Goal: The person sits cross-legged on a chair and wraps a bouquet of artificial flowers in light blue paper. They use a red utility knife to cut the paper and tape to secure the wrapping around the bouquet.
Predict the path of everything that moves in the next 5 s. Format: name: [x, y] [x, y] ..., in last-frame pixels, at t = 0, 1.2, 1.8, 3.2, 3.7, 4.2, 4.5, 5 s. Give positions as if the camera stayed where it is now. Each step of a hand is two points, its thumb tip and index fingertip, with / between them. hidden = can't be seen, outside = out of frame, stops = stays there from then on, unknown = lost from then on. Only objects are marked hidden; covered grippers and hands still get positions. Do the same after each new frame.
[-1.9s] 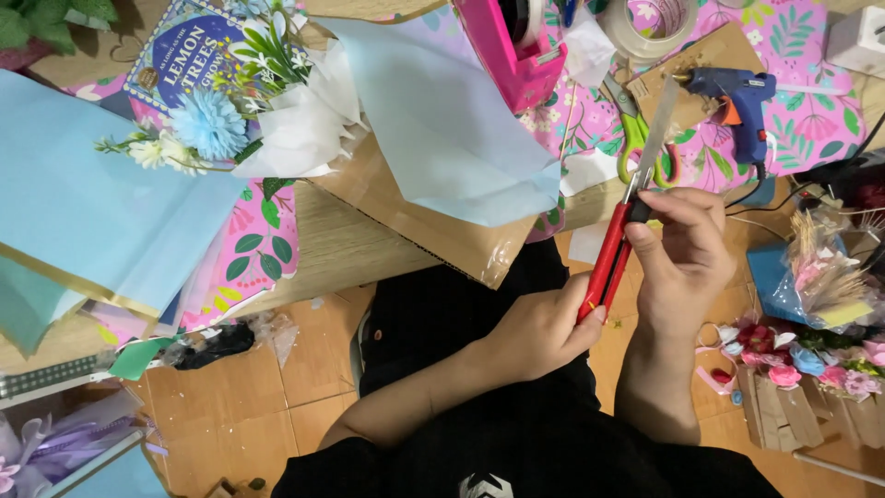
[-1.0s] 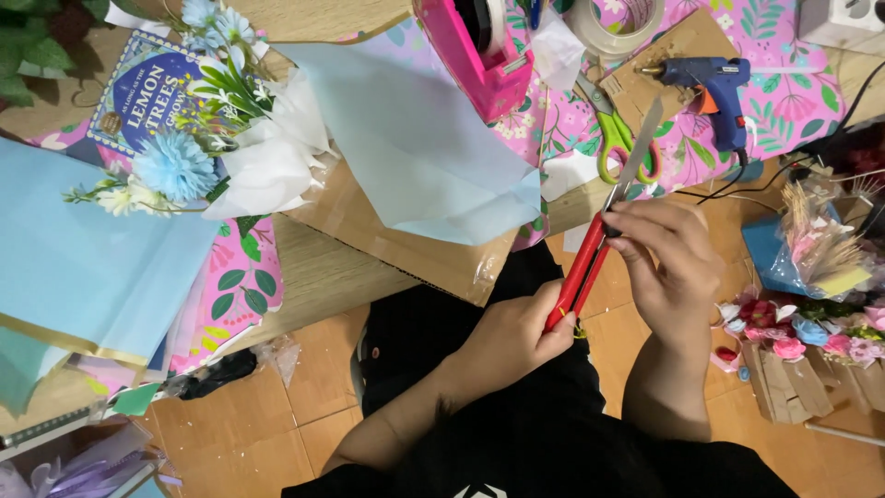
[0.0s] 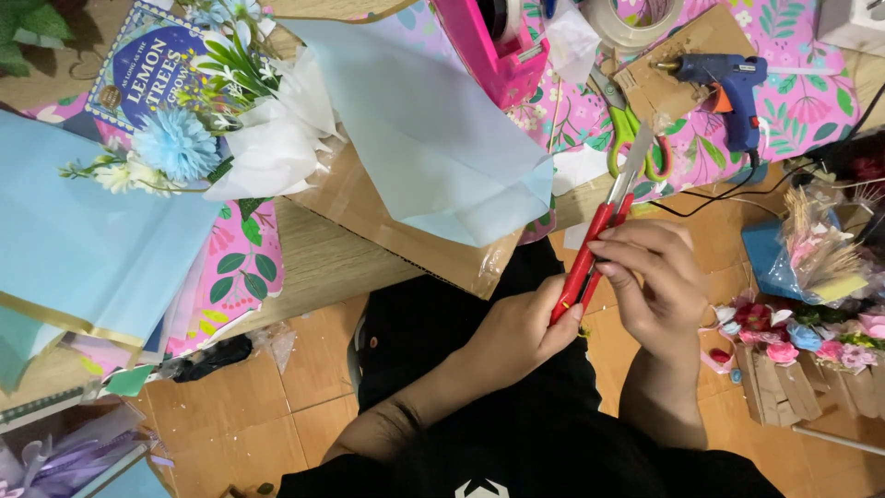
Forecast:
red utility knife: [597, 238] [592, 238] [633, 233] [578, 246] [566, 243] [563, 247] [555, 257] [564, 241]
folded light blue wrapping paper: [429, 133] [429, 133] [429, 133] [406, 149] [415, 151] stops
left hand: [582, 311]/[578, 284] [571, 290]/[569, 266] [597, 269]/[596, 262] [491, 255]/[468, 210] [498, 258]/[491, 215] [497, 256]/[489, 213] [497, 256]/[489, 213] [495, 259]/[496, 218]
right hand: [598, 259]/[591, 248] [611, 224]/[621, 250] [658, 223]/[662, 247] [554, 239]/[592, 255] [540, 239]/[579, 252] [538, 243]/[575, 257] [531, 260]/[577, 272] [541, 240]/[590, 257]

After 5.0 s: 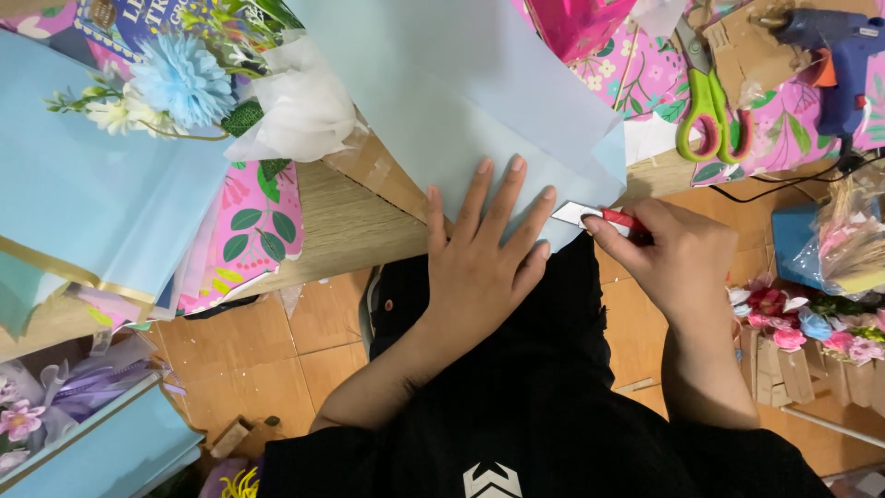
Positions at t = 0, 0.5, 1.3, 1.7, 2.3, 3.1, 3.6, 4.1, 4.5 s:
red utility knife: [622, 221] [617, 220] [613, 224] [612, 226] [731, 163] [649, 121] [647, 114] stops
folded light blue wrapping paper: [465, 100] [468, 96] [471, 97] [469, 96] [475, 95] [493, 109] stops
left hand: [543, 236]/[552, 190] [543, 236]/[551, 190] [543, 238]/[551, 192] [542, 239]/[551, 194] [544, 239]/[552, 196] [504, 252]/[505, 222] stops
right hand: [590, 215]/[644, 239] [585, 219]/[628, 233] [582, 227]/[623, 238] [580, 228]/[623, 234] [738, 166]/[735, 170] [654, 128]/[669, 126] [528, 227]/[520, 224] [539, 220]/[514, 222] [526, 231]/[519, 235]

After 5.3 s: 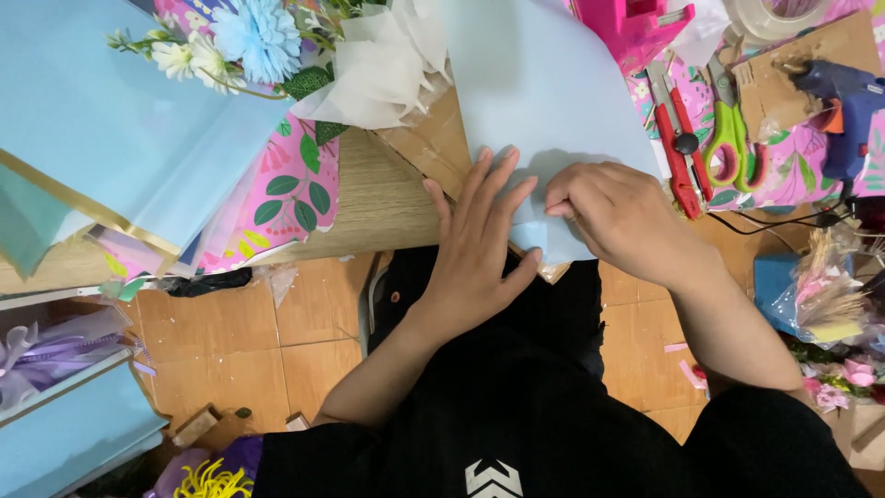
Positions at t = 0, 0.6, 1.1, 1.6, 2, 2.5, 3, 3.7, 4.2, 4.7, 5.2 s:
folded light blue wrapping paper: [542, 108] [545, 106] [542, 107] [527, 104] [524, 104] [529, 102] [527, 100] stops
left hand: [542, 245]/[536, 182] [546, 246]/[535, 179] [546, 247]/[542, 198] [543, 251]/[551, 236] [552, 234]/[558, 206] [553, 220]/[554, 201] [547, 216]/[551, 194] [553, 249]/[543, 231] [531, 256]/[537, 239] [527, 260]/[534, 238] [542, 271]/[547, 235]
right hand: [559, 195]/[561, 206] [567, 184]/[564, 183] [643, 168]/[641, 167] [633, 209]/[627, 207] [621, 227]/[616, 222] [599, 271]/[601, 262] [578, 284]/[579, 284] [588, 285]/[585, 274] [588, 284]/[587, 274] [586, 286]/[586, 274] [602, 274]/[594, 265]

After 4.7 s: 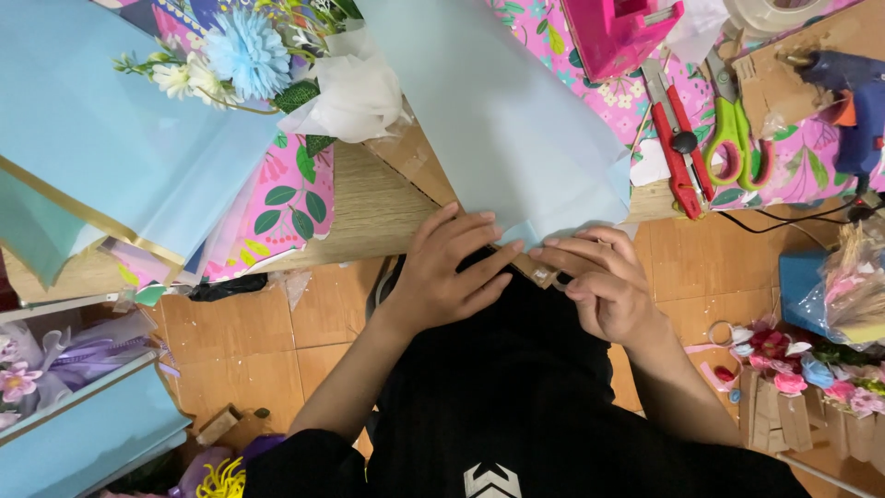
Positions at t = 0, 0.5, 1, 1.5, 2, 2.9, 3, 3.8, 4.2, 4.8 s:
folded light blue wrapping paper: [503, 108] [503, 109] [495, 121] [498, 120] [501, 120] [497, 118] [473, 117] [483, 116] [495, 124] [512, 123]
left hand: [514, 270]/[519, 248] [529, 281]/[532, 245] [524, 285]/[524, 248] [521, 276]/[528, 249] [525, 280]/[531, 248] [518, 281]/[524, 246] [517, 280]/[522, 247] [515, 282]/[533, 248] [498, 263]/[524, 246] [498, 246]/[504, 251]
right hand: [570, 296]/[570, 284] [585, 284]/[577, 275] [564, 199]/[553, 211] [546, 219]/[536, 223] [560, 228]/[548, 225] [521, 279]/[520, 220] [512, 292]/[512, 219] [549, 308]/[537, 224] [561, 289]/[576, 208] [528, 283]/[527, 261]

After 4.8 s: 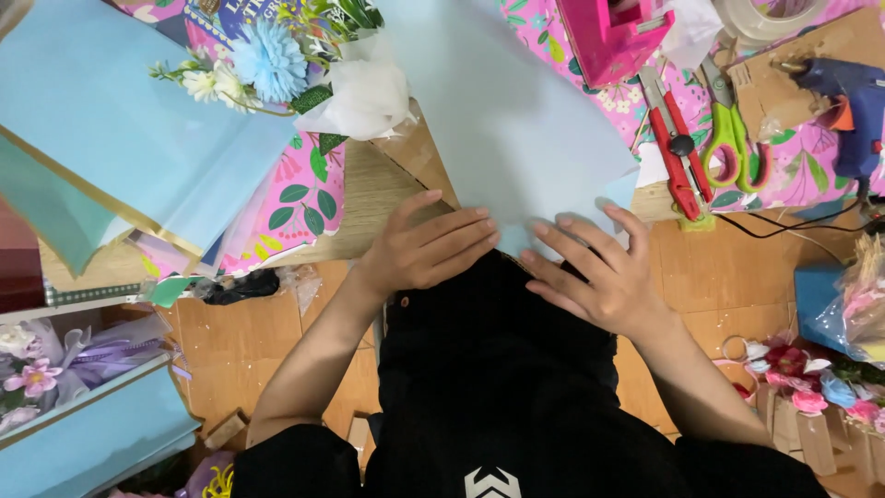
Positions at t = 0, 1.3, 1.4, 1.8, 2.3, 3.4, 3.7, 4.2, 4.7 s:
red utility knife: [675, 141] [675, 141] [675, 141] [675, 141] [675, 141] [654, 220] [635, 210] [625, 209] [621, 207]
folded light blue wrapping paper: [509, 122] [504, 119] [509, 119] [500, 128] [505, 122] [502, 135] stops
left hand: [495, 237]/[501, 243] [509, 245]/[507, 248] [497, 241]/[496, 249] [454, 257]/[447, 206] [508, 262]/[481, 223] [549, 327]/[564, 245] [538, 331]/[566, 246] [529, 335]/[564, 246] [526, 336]/[562, 249]
right hand: [525, 276]/[524, 254] [525, 276]/[521, 255] [524, 282]/[518, 257] [582, 234]/[610, 181] [722, 149]/[721, 127] [614, 211]/[641, 227] [590, 201]/[647, 212] [582, 199]/[642, 217] [578, 206]/[645, 213]

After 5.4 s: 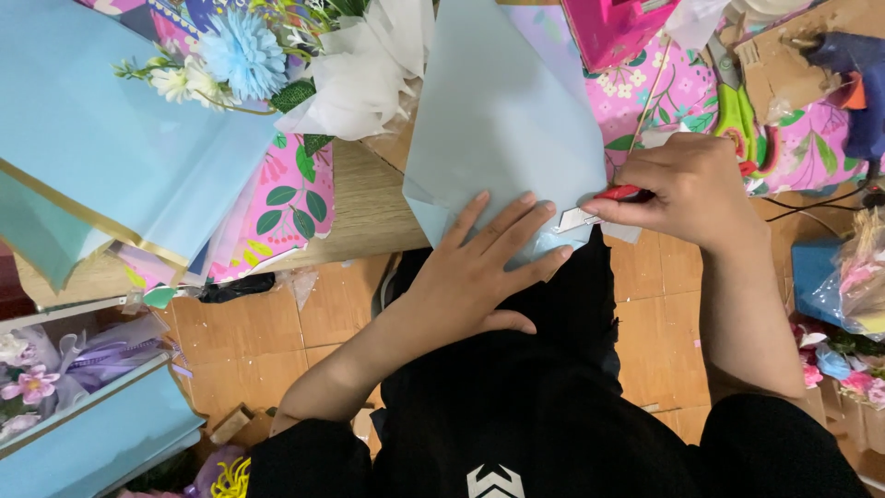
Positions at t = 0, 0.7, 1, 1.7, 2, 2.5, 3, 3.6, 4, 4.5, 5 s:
red utility knife: [625, 195] [751, 108] [678, 109] [679, 124] stops
left hand: [529, 332]/[566, 250] [556, 347]/[579, 237] [570, 342]/[585, 228] [567, 335]/[584, 228] [567, 334]/[581, 230] [551, 337]/[575, 231] [551, 345]/[596, 239] [547, 350]/[597, 254] [571, 304]/[537, 275] [537, 253]/[521, 267] [529, 241]/[516, 257]
right hand: [581, 202]/[632, 196] [718, 112]/[764, 101] [658, 119]/[692, 94] [586, 213]/[571, 197] [572, 228]/[570, 208] [569, 217]/[575, 213] [581, 237]/[581, 239] [613, 253]/[613, 249] [587, 250]/[603, 239] [555, 250]/[573, 208] [550, 238]/[554, 204]

